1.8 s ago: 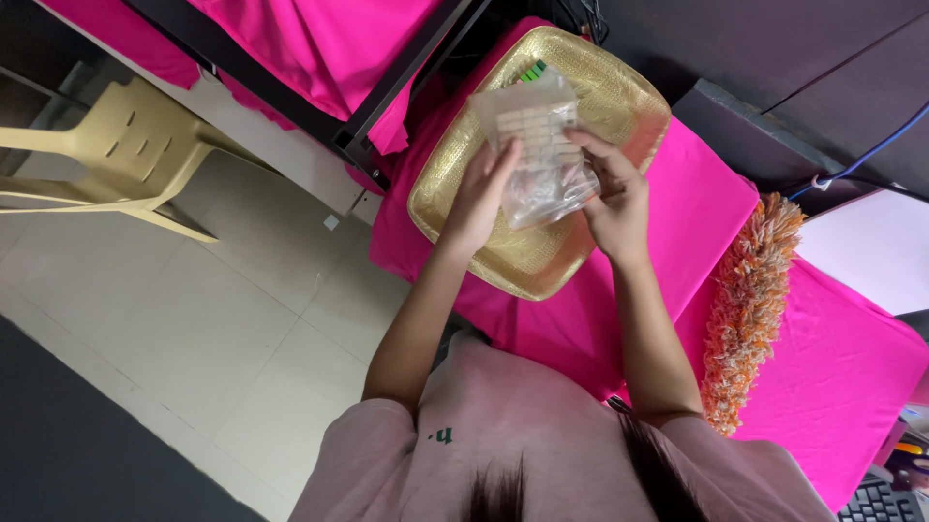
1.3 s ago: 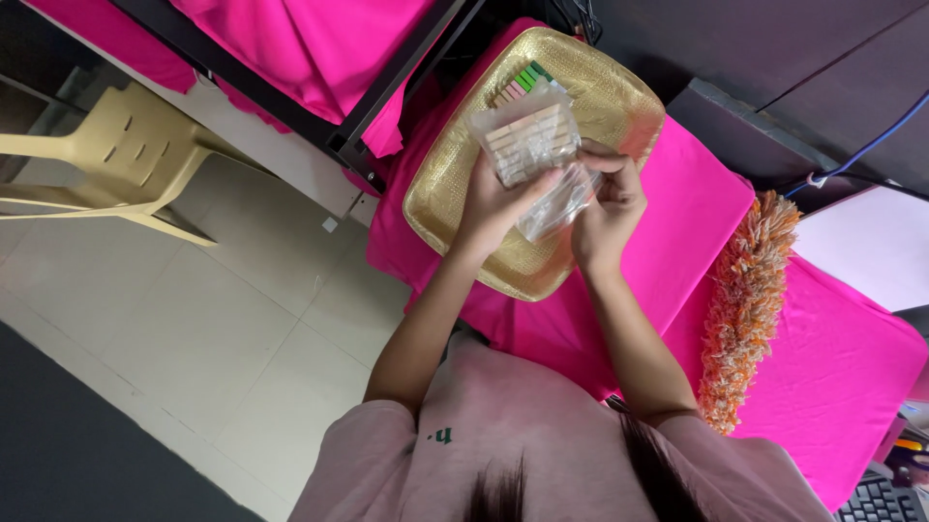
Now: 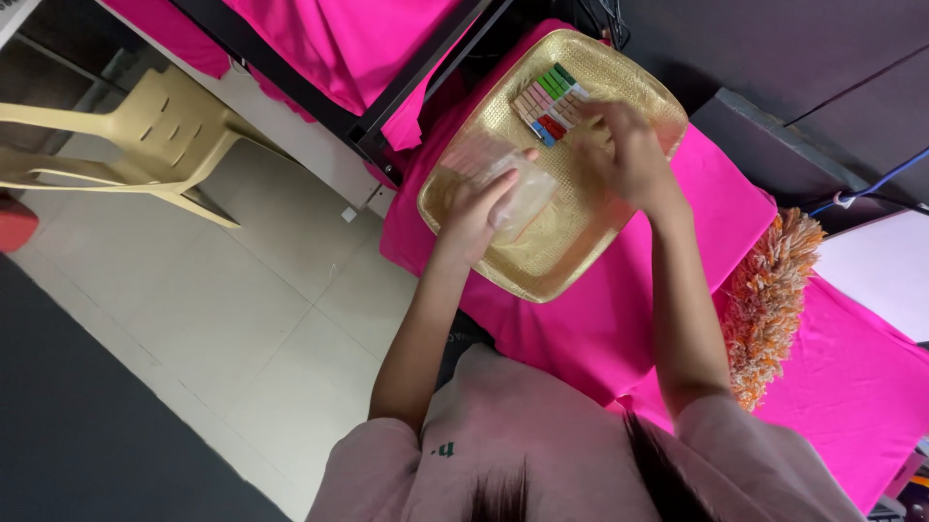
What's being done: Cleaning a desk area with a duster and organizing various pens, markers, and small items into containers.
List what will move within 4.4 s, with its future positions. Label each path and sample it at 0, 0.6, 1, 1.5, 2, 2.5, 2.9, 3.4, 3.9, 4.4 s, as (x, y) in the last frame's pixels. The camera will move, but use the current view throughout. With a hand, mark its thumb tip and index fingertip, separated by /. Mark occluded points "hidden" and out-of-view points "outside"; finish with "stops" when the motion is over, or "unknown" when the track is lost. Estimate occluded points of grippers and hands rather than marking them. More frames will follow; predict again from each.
clear zip bag with wooden clothespins: (501, 181) (528, 188) (523, 166) (521, 158) (523, 155) (528, 164) (529, 168) (531, 164) stops
card of colorful clothespins: (553, 104) (564, 122) (581, 137) (598, 134) (602, 126) (584, 190) (584, 172) (585, 164) (583, 160) (586, 171)
left hand: (514, 173)/(516, 146) (529, 222)/(506, 192) (531, 209)/(525, 206) (527, 198)/(537, 170) (536, 201)/(542, 172) (550, 220)/(559, 184) (557, 229)/(570, 200) (554, 226)/(559, 212) stops
right hand: (576, 142)/(572, 117) (554, 169)/(568, 92) (578, 182)/(590, 117) (576, 195)/(601, 136) (601, 153)/(632, 107) (599, 201)/(612, 174) (607, 188)/(628, 180) (614, 183)/(638, 167) (608, 182)/(634, 169) (611, 185)/(640, 174)

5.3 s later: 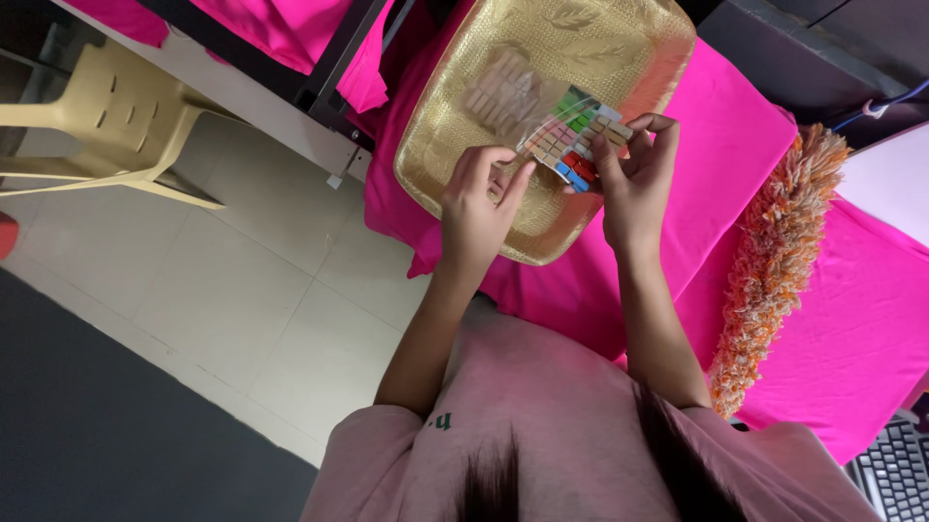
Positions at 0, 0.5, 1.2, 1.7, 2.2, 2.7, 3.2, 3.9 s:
card of colorful clothespins: (578, 139) (579, 143) (581, 142) (581, 163) (579, 138) (556, 148) (551, 145) (539, 138)
left hand: (529, 165)/(510, 156) (528, 164)/(517, 163) (561, 195)/(551, 191) (573, 128)/(566, 106) (589, 152)/(593, 134) (523, 178)/(523, 160) (517, 184)/(514, 178) (539, 193)/(532, 188)
right hand: (602, 137)/(631, 125) (597, 144)/(629, 131) (601, 144)/(636, 128) (614, 149)/(628, 144) (597, 154)/(607, 154) (600, 156)/(609, 160) (594, 149)/(604, 153) (577, 148)/(590, 148)

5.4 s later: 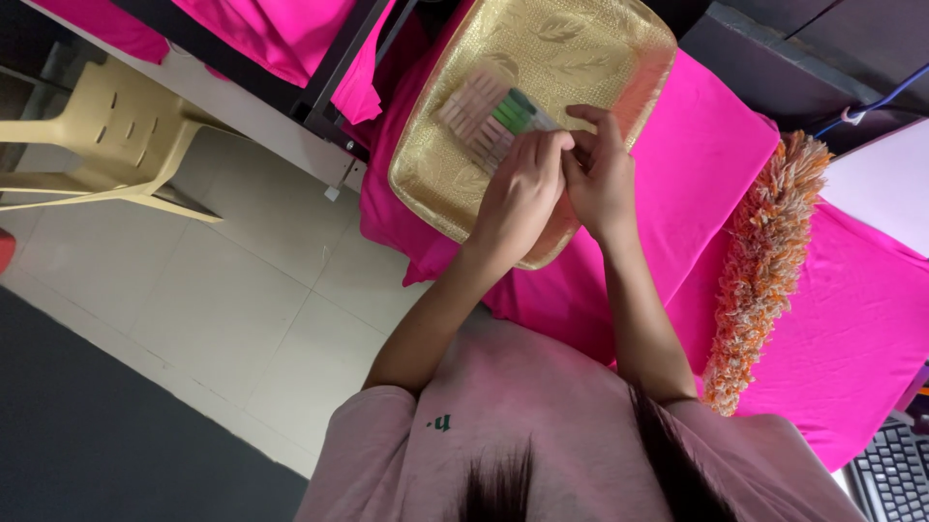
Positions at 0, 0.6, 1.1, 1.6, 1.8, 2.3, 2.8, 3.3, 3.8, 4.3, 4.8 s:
clear zip bag with wooden clothespins: (496, 122) (504, 127) (507, 124) (504, 114) (502, 113) (500, 112) (494, 115) (490, 111) (523, 101) (528, 122) (531, 119)
card of colorful clothespins: (514, 128) (516, 138) (521, 133) (518, 125) (513, 120) (506, 116) (498, 118) (499, 113) (519, 101) (528, 114) (531, 114)
left hand: (554, 164)/(564, 140) (531, 203)/(505, 185) (522, 191)/(513, 185) (529, 178)/(488, 143) (528, 173)/(506, 166) (517, 176)/(507, 174) (531, 189)/(508, 167) (541, 174)/(516, 146) (490, 114)/(482, 109) (491, 78)/(507, 74) (514, 92)/(504, 81)
right hand: (564, 149)/(578, 113) (565, 139)/(562, 121) (565, 134)/(566, 116) (566, 126)/(568, 105) (562, 128)/(564, 104) (554, 132)/(558, 109) (552, 143)/(543, 105) (551, 130)/(550, 112) (568, 73)/(559, 65) (584, 90)/(562, 70) (582, 109)/(547, 98)

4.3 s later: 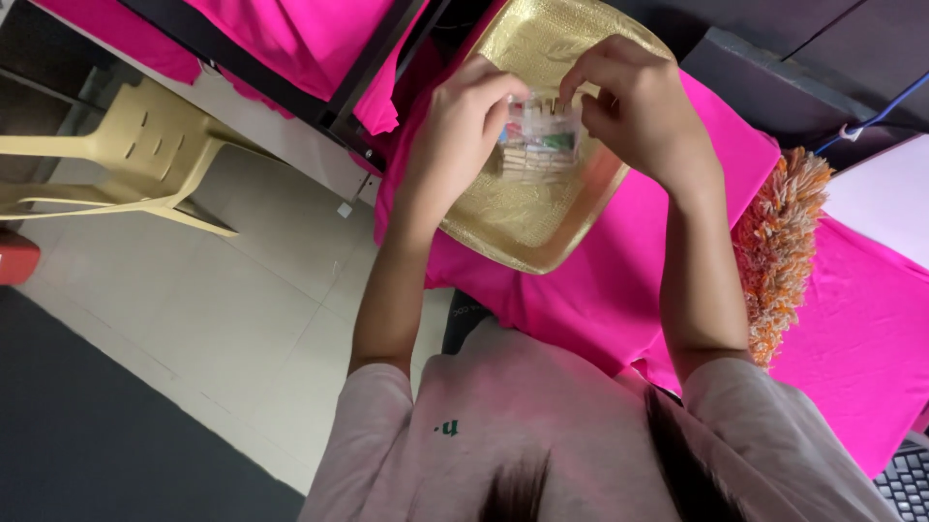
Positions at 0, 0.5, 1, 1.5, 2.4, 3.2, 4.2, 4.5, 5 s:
clear zip bag with wooden clothespins: (539, 138) (541, 134) (558, 138) (547, 126) (529, 122) (531, 127) (525, 145) (531, 141) (532, 129)
left hand: (504, 98)/(520, 94) (526, 110)/(517, 100) (549, 152)/(555, 135) (542, 158)/(549, 122) (528, 129)/(515, 121) (526, 128)/(536, 116) (488, 138)/(498, 135) (492, 137)/(496, 128) (493, 106)/(498, 95)
right hand: (590, 110)/(570, 91) (589, 126)/(557, 116) (561, 112)/(557, 111) (572, 146)/(570, 128) (558, 161)/(561, 143) (561, 142)/(565, 94) (578, 141)/(583, 127) (581, 130)/(578, 116) (585, 104)/(594, 97)

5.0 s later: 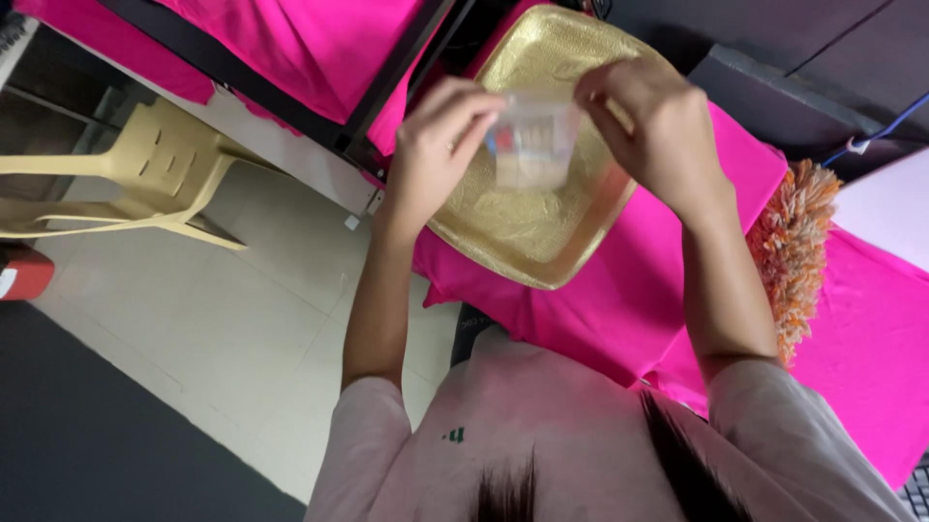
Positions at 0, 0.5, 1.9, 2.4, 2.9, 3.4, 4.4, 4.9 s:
clear zip bag with wooden clothespins: (531, 139) (539, 173) (536, 140) (534, 128) (536, 103) (517, 123) (524, 144) (523, 142)
card of colorful clothespins: (528, 136) (536, 164) (534, 134) (533, 121) (536, 97) (516, 117) (520, 126) (519, 124)
left hand: (492, 116)/(496, 106) (510, 185)/(513, 175) (550, 177)/(524, 85) (551, 164)/(531, 67) (543, 129)/(506, 59) (508, 91)/(507, 67) (513, 112)/(507, 91) (511, 106)/(508, 98)
right hand: (583, 114)/(593, 107) (584, 216)/(581, 203) (563, 162)/(569, 142) (569, 147)/(566, 126) (566, 128)/(568, 114) (528, 164)/(534, 135) (530, 146)/(520, 87) (519, 153)/(520, 78)

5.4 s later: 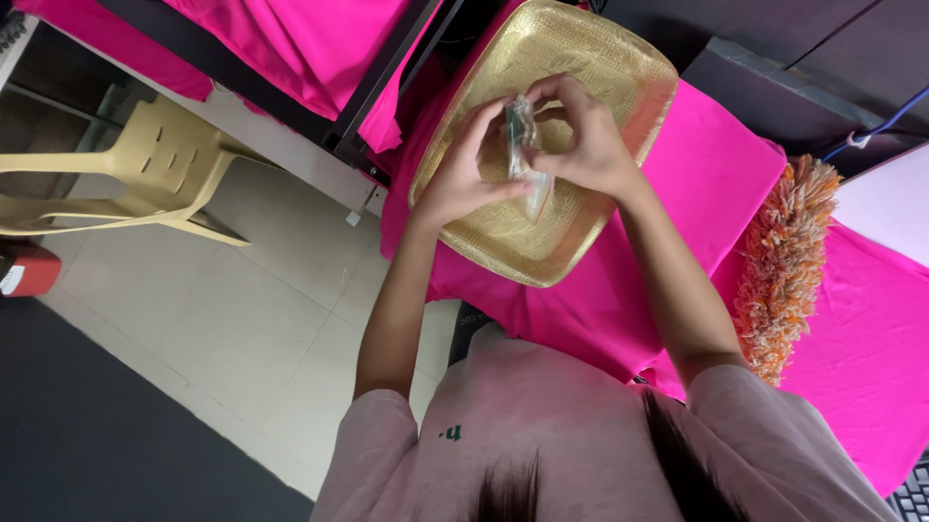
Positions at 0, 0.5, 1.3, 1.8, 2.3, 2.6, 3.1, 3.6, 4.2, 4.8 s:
clear zip bag with wooden clothespins: (527, 154) (526, 137) (530, 139) (529, 134) (533, 133) (530, 125) (528, 122) (535, 137) (524, 136) (512, 132)
left hand: (534, 193)/(512, 98) (534, 171)/(502, 92) (515, 124)/(512, 106) (517, 121)/(516, 103) (526, 121)/(525, 98) (501, 94)/(504, 86) (498, 101)/(491, 80) (532, 121)/(526, 115) (494, 117)/(493, 88) (472, 114)/(460, 98)
right hand: (531, 150)/(531, 99) (525, 191)/(544, 112) (555, 105)/(547, 108) (565, 75)/(585, 98) (550, 89)/(559, 85) (553, 121)/(562, 89) (582, 95)/(585, 90) (564, 119)/(561, 108) (552, 111)/(562, 112) (546, 113)/(544, 104)

